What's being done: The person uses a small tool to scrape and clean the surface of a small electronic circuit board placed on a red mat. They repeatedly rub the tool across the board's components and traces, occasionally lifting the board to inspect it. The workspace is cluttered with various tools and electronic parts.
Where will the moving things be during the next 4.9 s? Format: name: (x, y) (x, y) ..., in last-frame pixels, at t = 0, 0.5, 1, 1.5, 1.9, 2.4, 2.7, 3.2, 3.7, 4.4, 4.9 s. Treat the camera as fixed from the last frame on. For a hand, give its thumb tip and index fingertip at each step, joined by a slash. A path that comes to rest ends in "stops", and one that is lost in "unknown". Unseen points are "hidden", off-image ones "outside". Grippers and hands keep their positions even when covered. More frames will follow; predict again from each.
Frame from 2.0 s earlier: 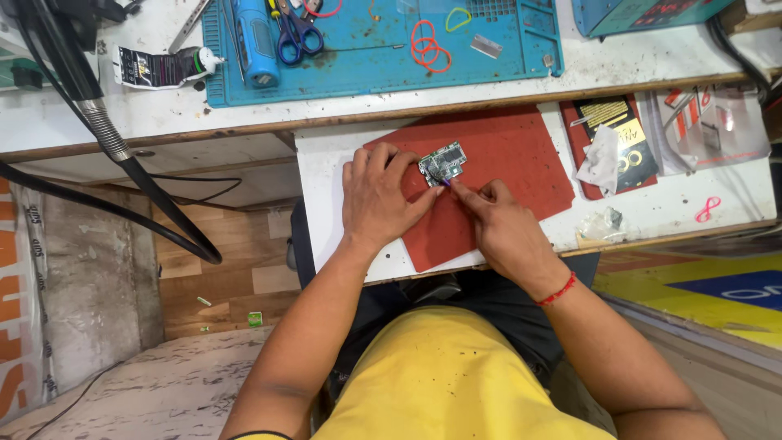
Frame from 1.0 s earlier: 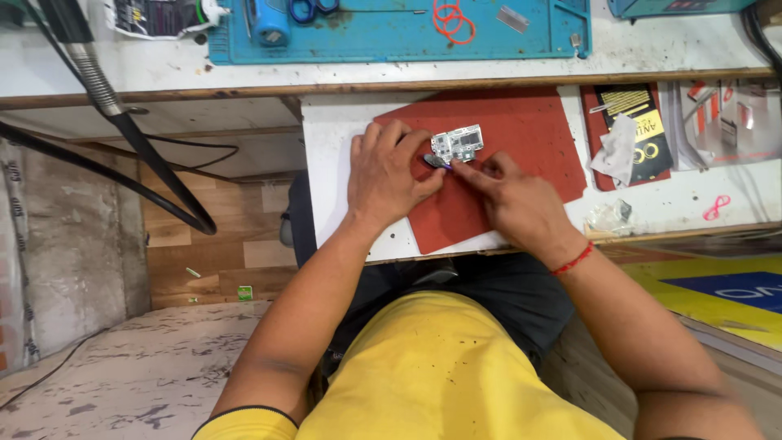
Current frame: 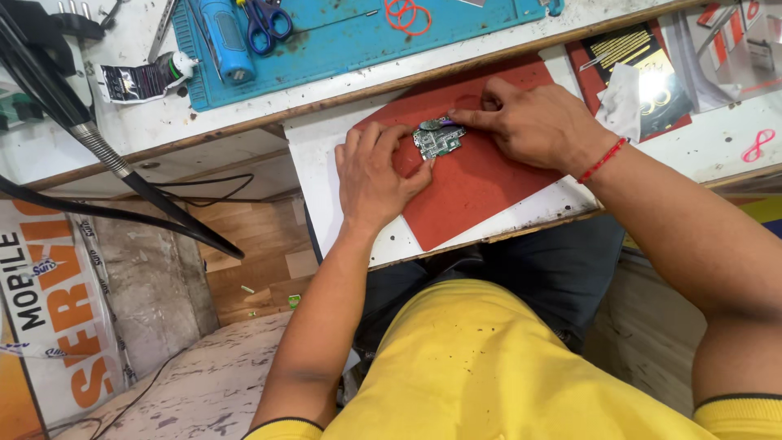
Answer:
purple toothbrush: (447, 121) (450, 120) (467, 122) (458, 123) (454, 147) (443, 158) (438, 158) (447, 147) (459, 126) (452, 142) (450, 152)
right hand: (494, 139)/(448, 129) (496, 134)/(458, 106) (496, 174)/(469, 133) (480, 159)/(464, 126) (479, 181)/(457, 144) (491, 182)/(457, 146) (475, 184)/(445, 153) (481, 181)/(450, 146) (487, 168)/(459, 133) (475, 175)/(452, 145) (485, 179)/(454, 146)

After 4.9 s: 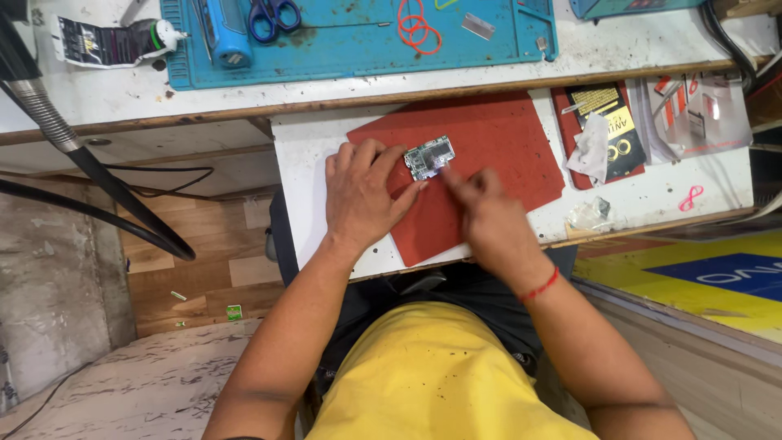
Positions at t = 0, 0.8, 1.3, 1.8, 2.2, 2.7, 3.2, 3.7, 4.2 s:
small green circuit board: (429, 158) (426, 146) (420, 143) (420, 143) (420, 143) (417, 158) (413, 145) (412, 147) (421, 159)
purple toothbrush: (442, 169) (428, 169) (428, 174) (422, 205) (412, 207) (396, 175) (414, 186) stops
left hand: (420, 188)/(402, 151) (413, 178)/(397, 141) (434, 205)/(425, 189) (405, 214)/(420, 229) (391, 244)/(400, 219) (383, 217)/(390, 190) (397, 231)/(399, 200) (388, 215)/(389, 191) (395, 220)/(400, 197)
right hand: (474, 198)/(447, 163) (464, 196)/(439, 162) (458, 219)/(445, 180) (439, 201)/(429, 158) (447, 174)/(426, 163) (429, 176)/(429, 137) (440, 156)/(435, 127) (439, 155)/(434, 130) (444, 167)/(440, 135)

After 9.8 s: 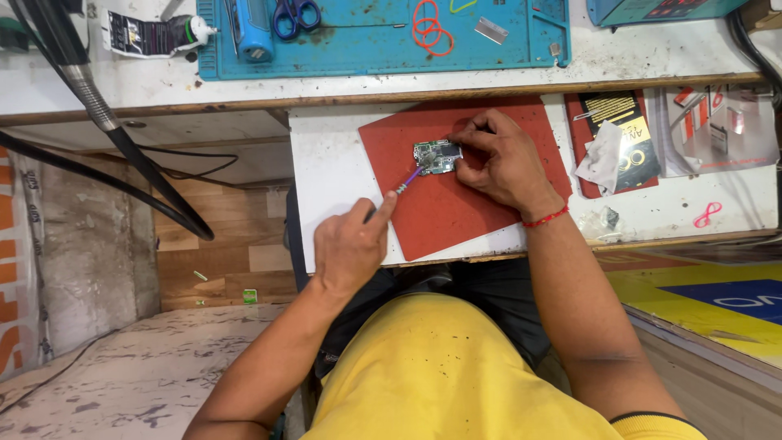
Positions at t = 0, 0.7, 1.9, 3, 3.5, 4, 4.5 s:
purple toothbrush: (409, 181) (409, 173) (453, 177) (457, 180) (459, 162) (463, 159) (469, 151)
left hand: (380, 210)/(392, 188) (387, 207)/(392, 186) (441, 186)/(422, 150) (440, 187)/(422, 154) (442, 188)/(425, 155) stops
right hand: (461, 163)/(455, 136) (458, 160)/(456, 131) (484, 218)/(459, 181) (483, 218)/(464, 180) (487, 208)/(462, 166) (495, 197)/(468, 160) (493, 185)/(478, 152)

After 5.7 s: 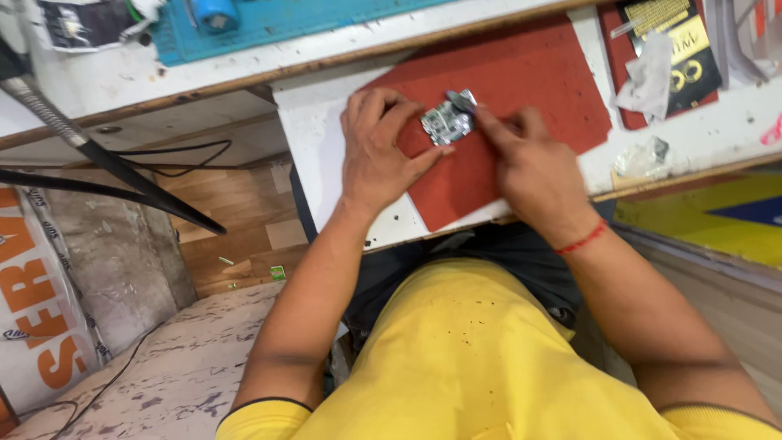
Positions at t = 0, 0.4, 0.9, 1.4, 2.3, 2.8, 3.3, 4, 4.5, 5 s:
right hand: (509, 149)/(480, 107) (499, 159)/(464, 117) (502, 161)/(472, 123) (514, 155)/(486, 115) (502, 153)/(465, 118) (512, 138)/(482, 97) (503, 146)/(477, 104) (507, 134)/(481, 95) (495, 145)/(467, 108) (492, 147)/(465, 108)

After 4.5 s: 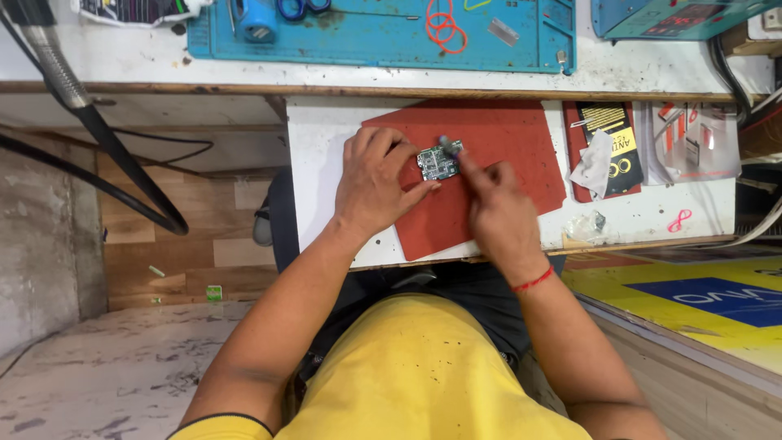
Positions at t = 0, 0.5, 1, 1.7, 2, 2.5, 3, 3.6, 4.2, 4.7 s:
small green circuit board: (441, 161) (441, 161) (444, 161) (444, 160) (444, 161) (451, 158) (450, 163) (451, 155) stops
purple toothbrush: (457, 153) (457, 154) (455, 156) (468, 149) (461, 155) (463, 158) (471, 152) (448, 167) (454, 160) (494, 133)
right hand: (479, 191)/(460, 155) (476, 192)/(458, 155) (478, 192)/(458, 158) (489, 178)/(474, 146) (481, 189)/(463, 155) (486, 201)/(457, 156) (483, 188)/(466, 151) (477, 198)/(455, 161) (470, 195)/(453, 157) (511, 173)/(496, 147)

